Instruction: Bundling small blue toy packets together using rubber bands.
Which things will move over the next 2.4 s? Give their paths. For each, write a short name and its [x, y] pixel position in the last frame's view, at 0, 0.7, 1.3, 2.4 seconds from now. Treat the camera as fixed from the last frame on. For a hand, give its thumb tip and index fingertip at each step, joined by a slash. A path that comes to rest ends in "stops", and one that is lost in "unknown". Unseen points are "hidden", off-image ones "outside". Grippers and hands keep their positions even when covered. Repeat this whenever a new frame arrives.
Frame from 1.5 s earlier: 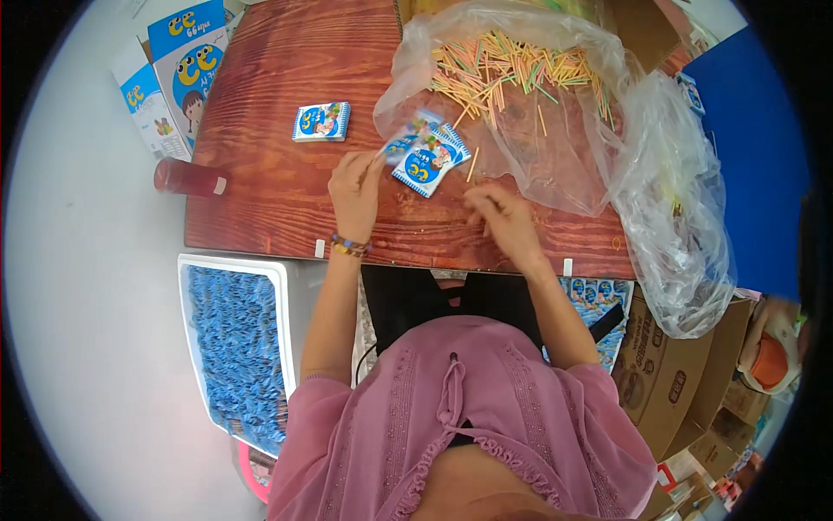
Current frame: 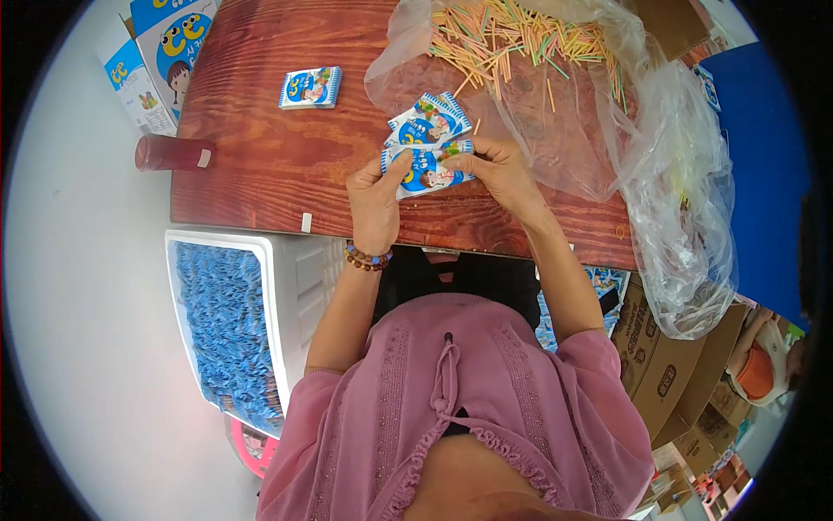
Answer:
small blue and white packet: [427, 169] [424, 166] [387, 181] [376, 186]
left hand: [403, 158]/[411, 151] [396, 154]/[411, 153] [358, 174]/[372, 171] [349, 183]/[361, 178]
right hand: [449, 162]/[443, 161] [439, 191]/[422, 169] [494, 67]/[495, 66] [410, 32]/[413, 17]

